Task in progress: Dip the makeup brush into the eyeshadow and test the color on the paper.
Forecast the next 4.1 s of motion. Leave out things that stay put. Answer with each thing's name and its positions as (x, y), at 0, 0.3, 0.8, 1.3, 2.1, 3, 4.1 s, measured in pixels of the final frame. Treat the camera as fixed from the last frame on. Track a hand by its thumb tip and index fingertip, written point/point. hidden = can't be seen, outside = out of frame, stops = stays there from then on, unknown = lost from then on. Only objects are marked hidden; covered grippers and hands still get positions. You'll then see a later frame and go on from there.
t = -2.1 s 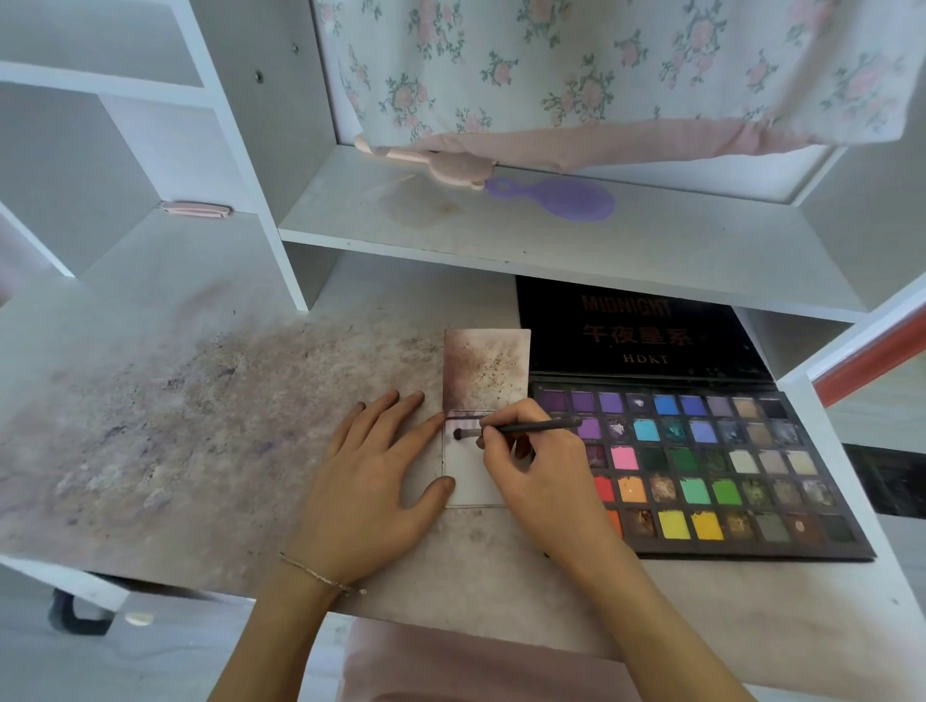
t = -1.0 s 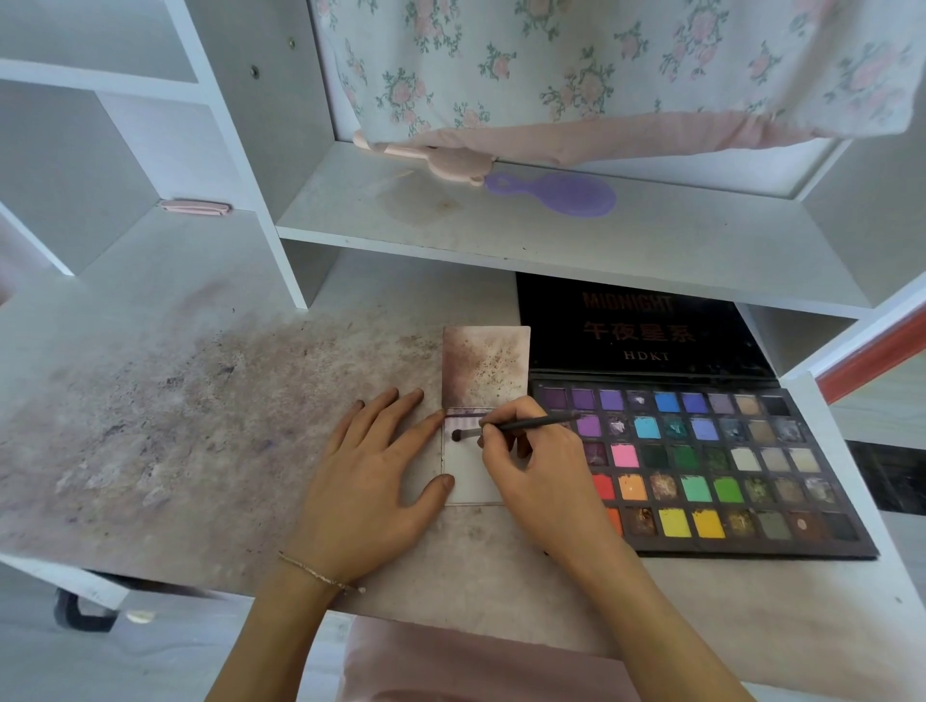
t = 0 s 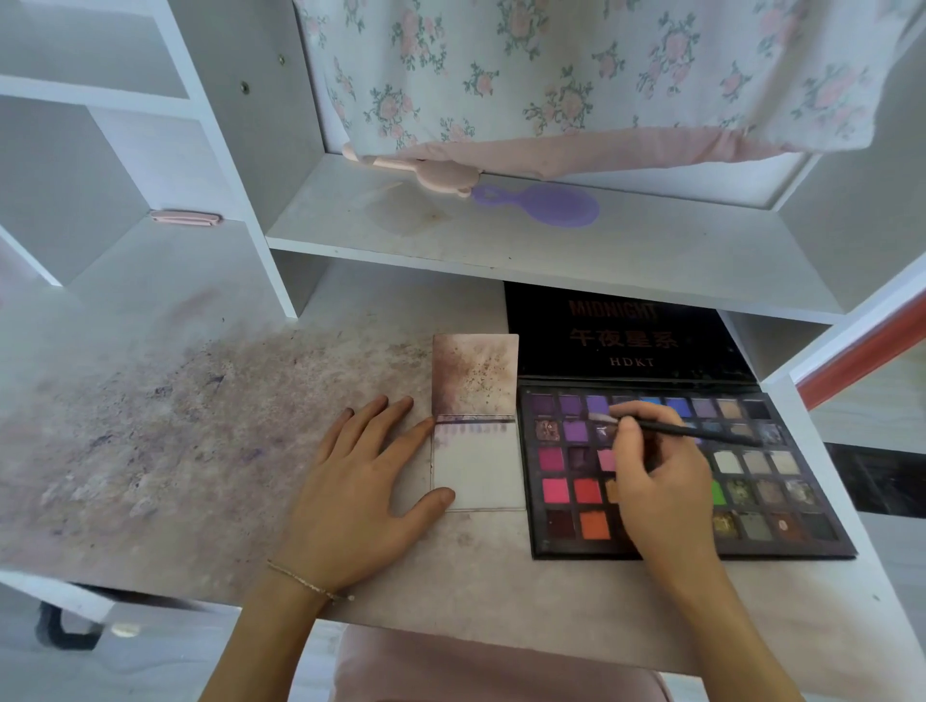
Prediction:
black makeup brush: (674, 430) (662, 430) (650, 432) (615, 432) (515, 435) (513, 437) (624, 443)
right hand: (618, 416)/(605, 417) (612, 424)/(598, 424) (602, 429)/(592, 433) (561, 427)/(548, 429) (475, 440)/(471, 440) (473, 439)/(469, 442) (571, 422)/(557, 408)

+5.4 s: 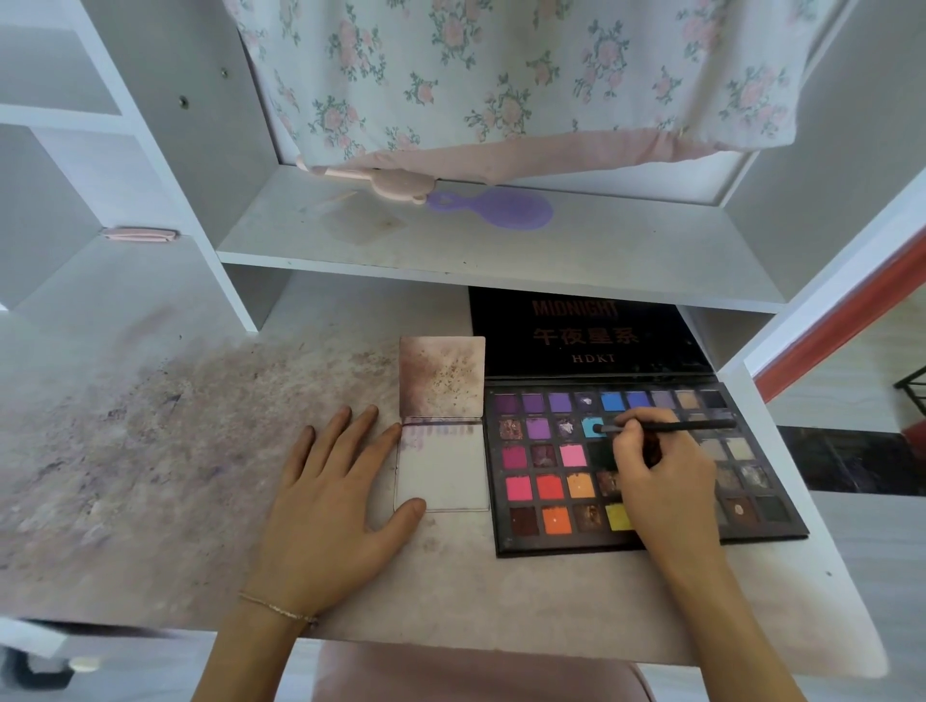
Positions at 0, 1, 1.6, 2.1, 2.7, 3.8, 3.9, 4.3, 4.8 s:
black makeup brush: (667, 426) (485, 431) (482, 435) (481, 435) (554, 437) (700, 410) (688, 410) (703, 411) (589, 422)
right hand: (622, 422)/(612, 420) (447, 433)/(443, 431) (446, 438)/(442, 440) (445, 436)/(441, 437) (508, 426)/(497, 417) (655, 408)/(642, 414) (648, 410)/(638, 417) (657, 408)/(644, 418) (541, 419)/(530, 424)

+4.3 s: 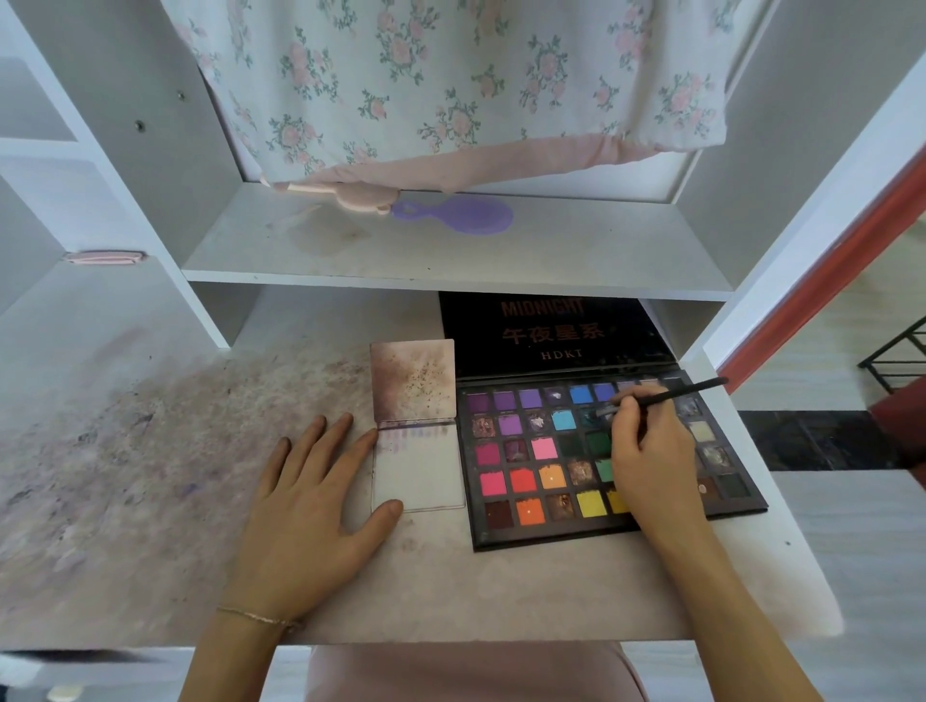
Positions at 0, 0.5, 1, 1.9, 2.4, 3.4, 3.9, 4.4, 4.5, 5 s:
black makeup brush: (663, 397) (553, 414) (463, 426) (459, 430) (459, 430) (638, 441) (696, 402) (679, 402) (676, 404) (642, 414)
right hand: (621, 397)/(609, 408) (509, 414)/(497, 419) (429, 430)/(423, 433) (423, 433)/(419, 435) (424, 433)/(418, 435) (588, 427)/(577, 417) (648, 398)/(636, 402) (641, 397)/(631, 402) (639, 398)/(627, 397) (598, 410)/(589, 408)

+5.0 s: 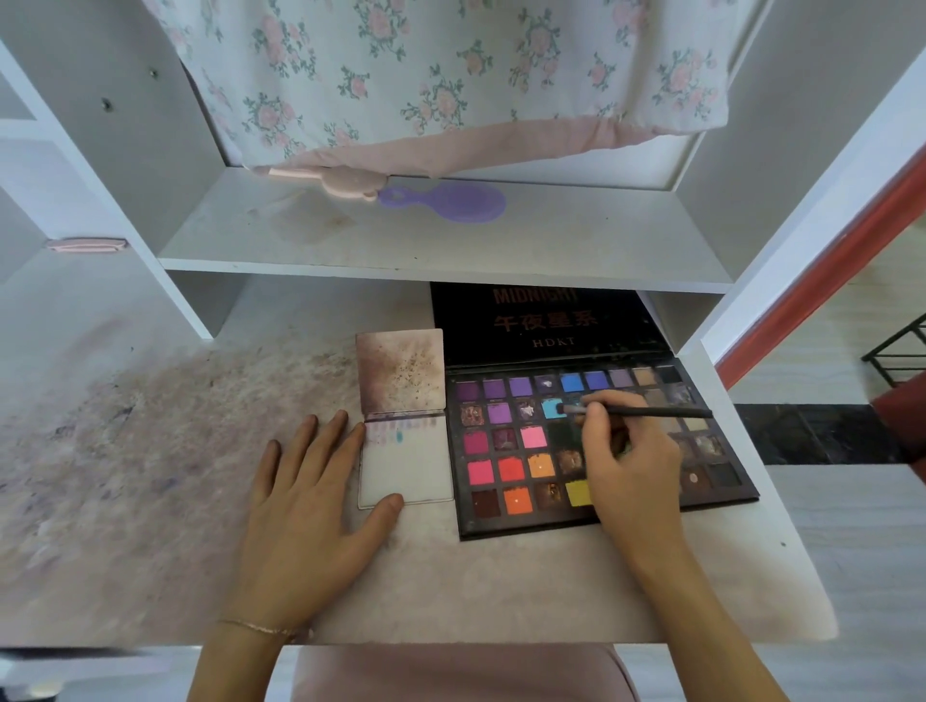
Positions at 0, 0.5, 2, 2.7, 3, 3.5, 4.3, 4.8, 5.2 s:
black makeup brush: (632, 411) (467, 424) (461, 426) (642, 427) (712, 406) (684, 405) (580, 425) (471, 414) (467, 416)
left hand: (394, 494)/(359, 404) (389, 494)/(357, 402) (390, 491)/(358, 403) (389, 498)/(349, 401) (426, 477)/(353, 404) (431, 482)/(357, 408) (430, 481)/(360, 404) (429, 477)/(359, 409) (423, 481)/(359, 404)
right hand: (587, 406)/(578, 405) (429, 424)/(431, 431) (423, 425)/(424, 431) (588, 412)/(584, 403) (664, 395)/(654, 391) (652, 399)/(641, 390) (529, 420)/(525, 424) (432, 416)/(430, 423) (428, 421)/(426, 427)

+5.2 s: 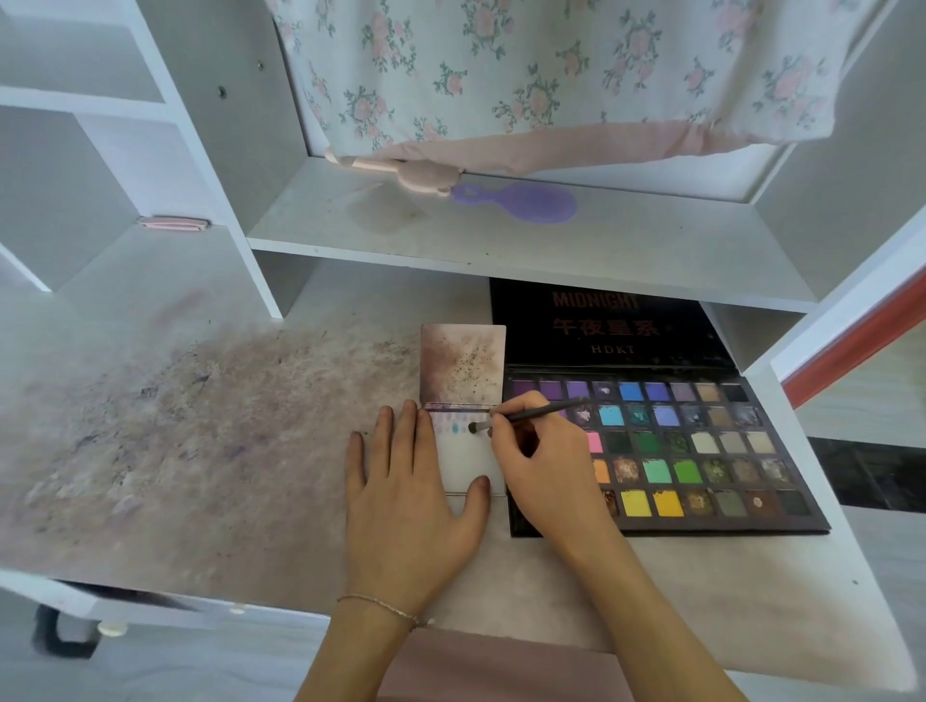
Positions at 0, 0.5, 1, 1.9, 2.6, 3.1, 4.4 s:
black makeup brush: (530, 414) (528, 414) (528, 415) (778, 439) (784, 437) (700, 447) (542, 417)
left hand: (483, 474)/(420, 393) (482, 475)/(419, 389) (483, 474)/(418, 388) (495, 480)/(415, 397) stops
right hand: (489, 416)/(488, 421) (488, 417)/(489, 421) (489, 415)/(488, 422) (731, 413)/(721, 403) (742, 419)/(743, 417) (647, 430)/(648, 425) (511, 419)/(502, 419)

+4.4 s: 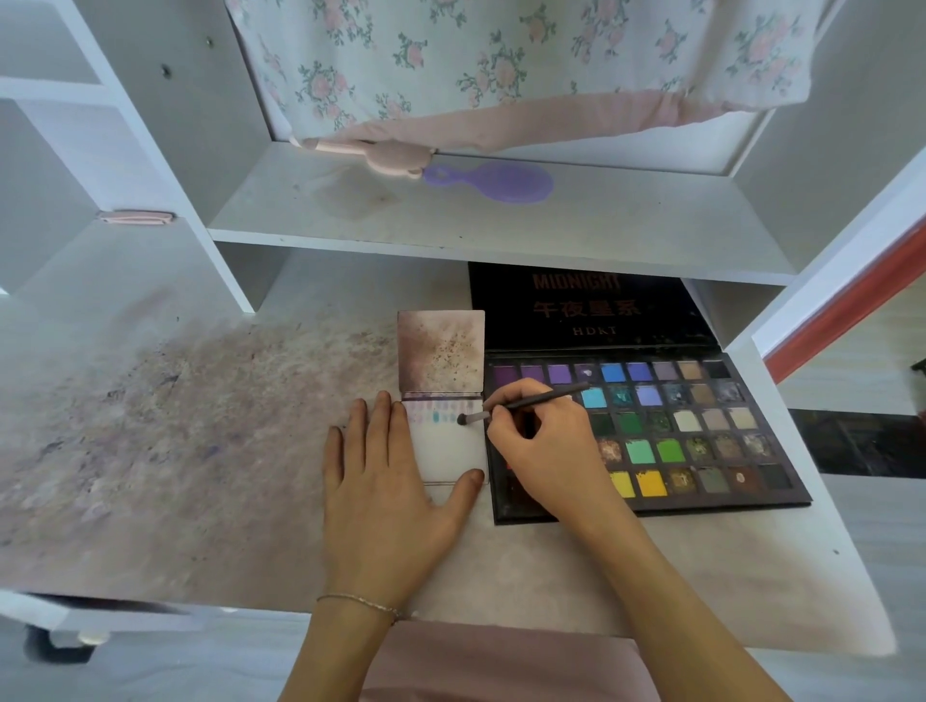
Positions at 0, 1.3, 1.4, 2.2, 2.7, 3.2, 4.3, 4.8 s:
black makeup brush: (522, 402) (737, 417) (784, 418) (793, 418) (708, 426) (539, 404) (529, 404) (604, 445)
left hand: (478, 465)/(394, 382) (474, 468)/(390, 385) (475, 468)/(393, 388) (480, 471)/(395, 393) (484, 471)/(398, 397) (476, 468)/(394, 387) (477, 467)/(393, 382) (457, 468)/(388, 379)
right hand: (491, 406)/(481, 406) (690, 400)/(688, 392) (734, 399)/(730, 393) (760, 400)/(752, 393) (663, 408)/(660, 399) (504, 402)/(500, 407) (495, 403)/(495, 407) (560, 428)/(541, 413)

